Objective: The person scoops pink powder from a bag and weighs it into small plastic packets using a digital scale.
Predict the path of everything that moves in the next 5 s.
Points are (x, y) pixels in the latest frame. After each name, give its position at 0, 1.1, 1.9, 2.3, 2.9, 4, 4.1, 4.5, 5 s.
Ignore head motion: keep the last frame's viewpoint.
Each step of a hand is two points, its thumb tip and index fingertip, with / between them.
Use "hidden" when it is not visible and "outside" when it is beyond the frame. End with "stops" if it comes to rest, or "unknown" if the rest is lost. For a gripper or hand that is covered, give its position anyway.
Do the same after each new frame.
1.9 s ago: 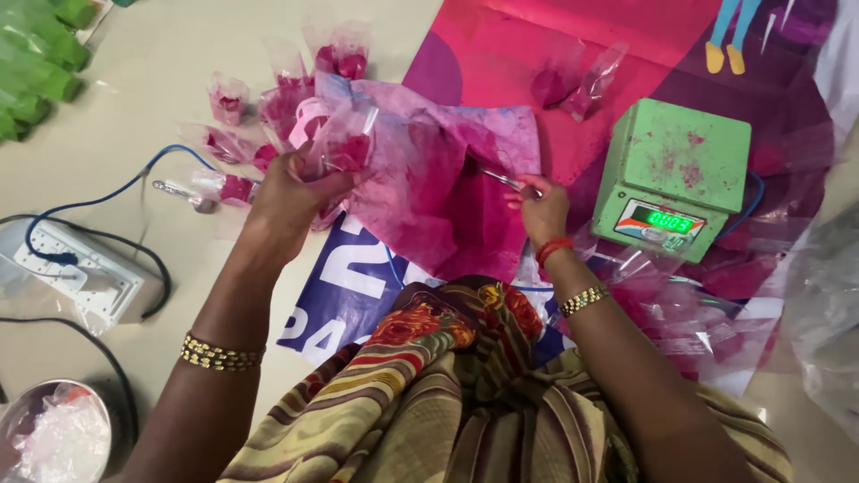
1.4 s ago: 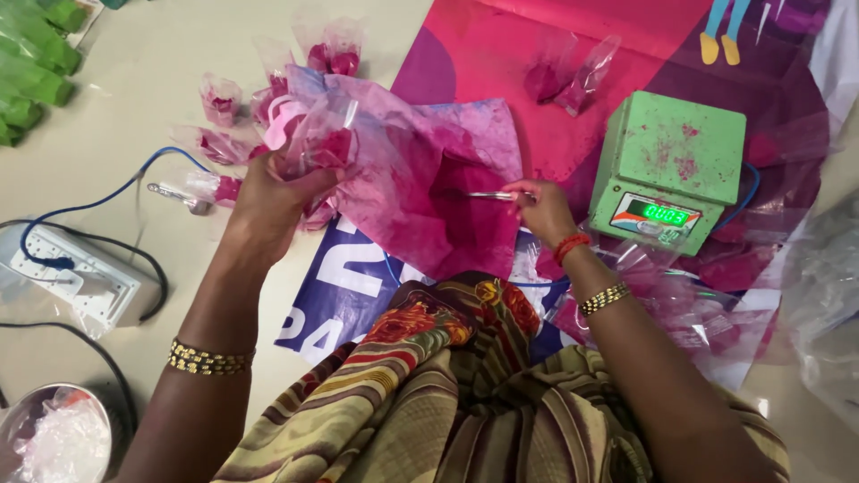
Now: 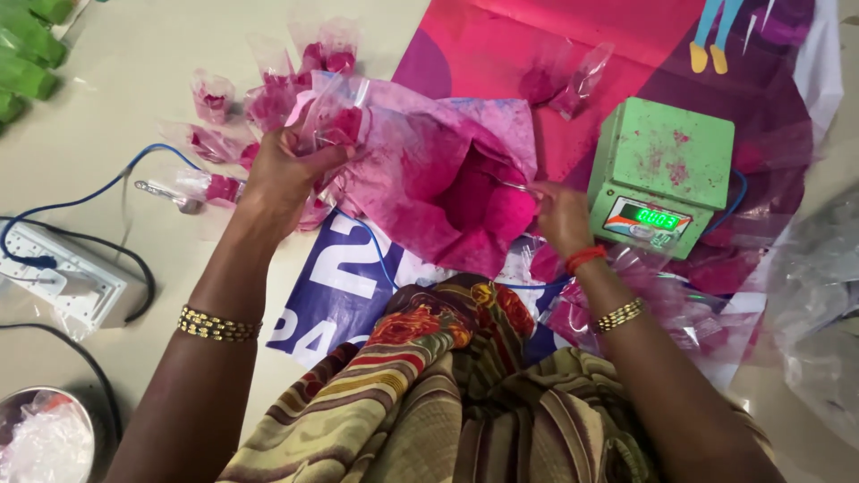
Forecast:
metal spoon: (518, 188) (478, 220) (549, 173) (553, 182) (527, 188) (507, 231) stops
small clear plastic packet: (336, 121) (325, 165) (456, 197) (476, 192) (458, 183) (487, 177) (492, 177) (491, 180) (504, 181)
left hand: (347, 152)/(343, 136) (338, 202)/(317, 150) (461, 225)/(447, 190) (476, 219)/(459, 179) (467, 203)/(452, 170) (485, 208)/(482, 168) (485, 212)/(476, 179) (473, 185)/(481, 185) (485, 190)/(488, 194)
right hand: (550, 193)/(531, 179) (509, 218)/(499, 215) (602, 173)/(588, 169) (601, 181)/(584, 177) (559, 187)/(534, 166) (510, 155)/(502, 150) (507, 159)/(504, 153) (498, 155)/(501, 140) (528, 165)/(523, 151)

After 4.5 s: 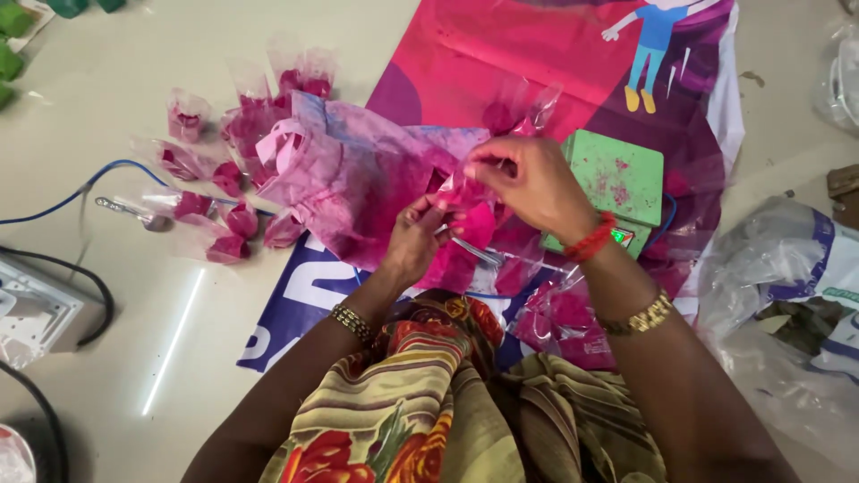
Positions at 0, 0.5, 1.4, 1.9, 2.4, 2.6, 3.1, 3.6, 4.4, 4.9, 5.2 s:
small clear plastic packet: (460, 196) (471, 198) (533, 155) (546, 154) stops
small clear plastic packet: hidden hidden hidden hidden hidden hidden (526, 302) (525, 269) (477, 287) (484, 278) (484, 285)
small clear plastic packet: hidden hidden hidden hidden hidden hidden (529, 301) (530, 268) (488, 295) (532, 324) (532, 324)
left hand: (443, 201)/(450, 202) (452, 208)/(455, 211) (459, 343)/(470, 330) (438, 381)/(448, 375) (436, 385)/(446, 370) (435, 384)/(442, 380) (434, 382)/(432, 379) (459, 281)/(456, 284) (478, 280)/(474, 272) (483, 279)/(481, 265) (487, 289)/(473, 279)
right hand: (471, 170)/(473, 158) (496, 180)/(492, 169) (551, 147)/(548, 134) (506, 322)/(503, 309) (488, 316)/(489, 302) (487, 320)/(490, 315) (543, 306)/(540, 293) (558, 276)/(556, 269) (506, 283)/(502, 258) (512, 279)/(511, 252) (501, 288)/(505, 255)

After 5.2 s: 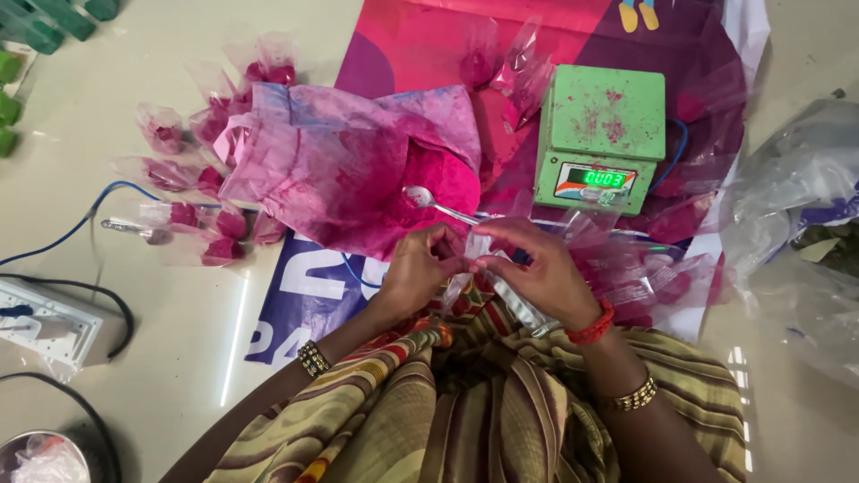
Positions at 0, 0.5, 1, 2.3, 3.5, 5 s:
metal spoon: (443, 208) (443, 208) (443, 208) (443, 208) (441, 206) (458, 174)
small clear plastic packet: (467, 263) (476, 269) (465, 263) (463, 276) (299, 144) (265, 121)
left hand: (475, 265)/(459, 256) (476, 257)/(469, 257) (470, 261)/(464, 254) (453, 296)/(455, 230) (308, 186)/(275, 164) (291, 166)/(282, 144)
right hand: (480, 265)/(479, 229) (486, 279)/(484, 259) (475, 299)/(458, 284) (468, 294)/(455, 267) (466, 218)/(460, 216) (469, 188)/(464, 171)

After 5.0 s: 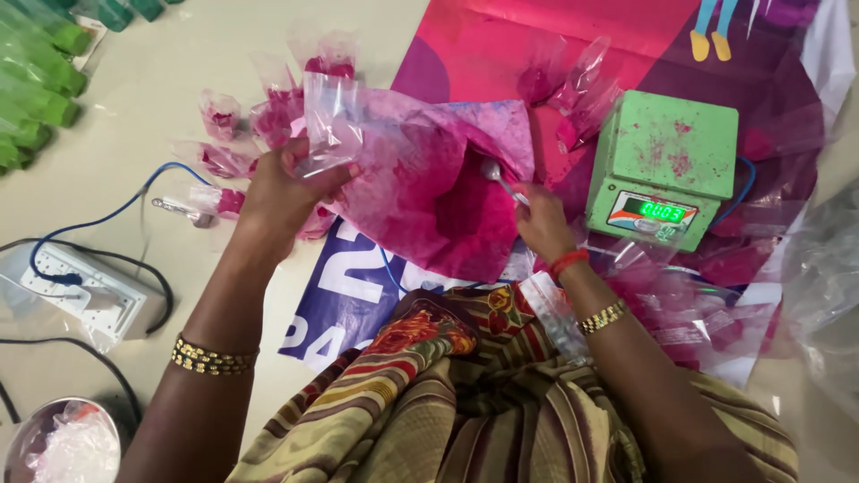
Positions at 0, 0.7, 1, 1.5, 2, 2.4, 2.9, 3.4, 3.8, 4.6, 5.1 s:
pink-stained cloth bag: (423, 181) (417, 178) (418, 180) (409, 184) (402, 181) stops
metal spoon: (507, 186) (483, 186) (484, 155) (481, 176) (488, 191) (482, 211) (475, 229) (512, 196) (527, 180) (486, 190) (504, 229)
small clear plastic packet: (331, 123) (321, 127) (327, 127) (306, 129) (287, 136) (286, 141) (311, 166) (425, 210) (456, 204) (445, 201) (400, 221)
left hand: (352, 171)/(344, 147) (342, 175)/(336, 152) (349, 176)/(342, 154) (324, 171)/(309, 160) (309, 169)/(294, 168) (310, 177)/(295, 171) (339, 197)/(289, 161) (428, 236)/(395, 208) (456, 233)/(434, 205) (459, 230)/(441, 206) (420, 247)/(399, 224)
right hand: (518, 203)/(514, 185) (508, 204)/(494, 186) (496, 174)/(484, 149) (511, 196)/(493, 175) (517, 204)/(504, 189) (505, 221)/(495, 210) (497, 236)/(488, 230) (551, 203)/(536, 198) (576, 184)/(559, 179) (524, 214)/(500, 188) (526, 239)/(516, 230)

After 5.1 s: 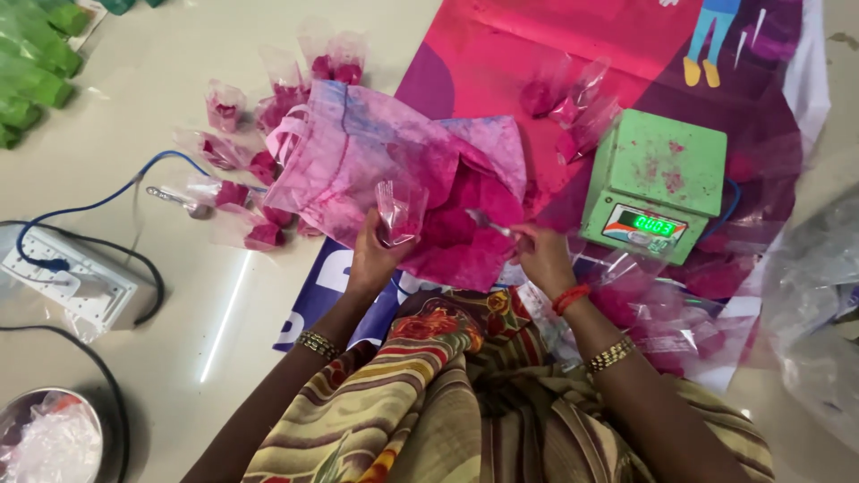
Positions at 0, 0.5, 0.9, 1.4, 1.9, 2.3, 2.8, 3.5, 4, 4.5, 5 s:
metal spoon: (497, 227) (466, 243) (500, 221) (514, 193) (496, 191) (490, 203) (469, 232) (510, 185) (497, 192) (516, 188) (479, 239)
small clear plastic packet: (400, 212) (400, 214) (416, 217) (449, 212) (452, 203) (403, 202) (398, 201) (435, 208) (442, 206) (433, 208) (446, 186)
left hand: (418, 238)/(399, 216) (418, 241)/(398, 217) (429, 242)/(407, 222) (455, 238)/(436, 204) (467, 234)/(447, 201) (422, 227)/(400, 202) (416, 229)/(392, 203) (439, 234)/(419, 199) (451, 231)/(430, 194) (440, 234)/(421, 200) (466, 220)/(448, 186)
right hand: (517, 236)/(508, 228) (487, 248)/(476, 241) (530, 226)/(517, 220) (558, 197)/(540, 192) (529, 210)/(503, 189) (513, 210)/(506, 200) (492, 235)/(482, 231) (550, 193)/(535, 185) (535, 199)/(522, 188) (552, 205)/(538, 196) (478, 196)/(474, 150)

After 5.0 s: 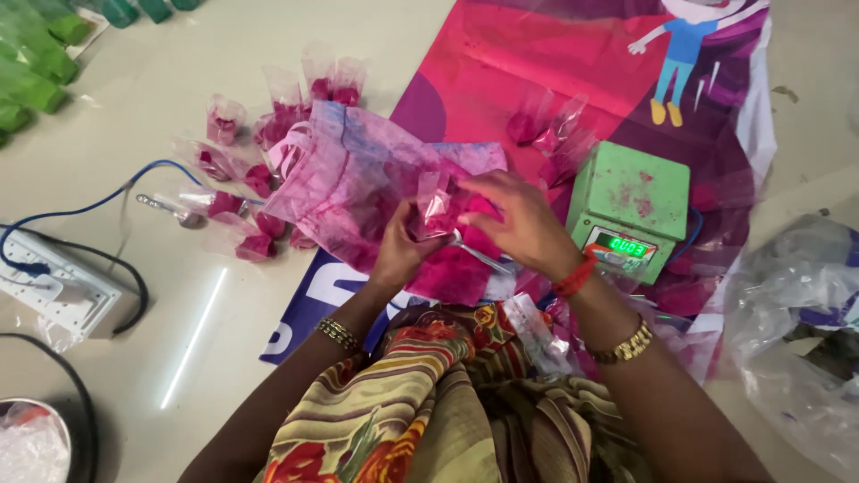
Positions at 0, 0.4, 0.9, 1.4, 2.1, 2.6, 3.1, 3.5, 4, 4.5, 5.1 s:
small clear plastic packet: (435, 205) (477, 219) (468, 208) (476, 209) (483, 193) (520, 114) stops
small clear plastic packet: (536, 333) (536, 333) (536, 333) (536, 333) (536, 333) (536, 333) (536, 333) (509, 332) (527, 288) (550, 277) (557, 248)
left hand: (452, 238)/(436, 205) (448, 230)/(447, 208) (445, 216)/(444, 215) (439, 212)/(438, 207) (453, 215)/(457, 216) (419, 264)/(418, 259) (449, 296)/(454, 286) (471, 346)/(478, 329) (485, 299)/(481, 283) (506, 277)/(505, 269) (502, 250)/(490, 251)
right hand: (467, 214)/(465, 172) (481, 195)/(474, 191) (493, 211)/(481, 206) (483, 209)/(489, 196) (506, 192)/(498, 185) (522, 90)/(517, 88) (508, 210)/(502, 210) (500, 313)/(512, 304) (517, 289)/(516, 286) (519, 277)/(526, 261) (531, 269)/(530, 241)

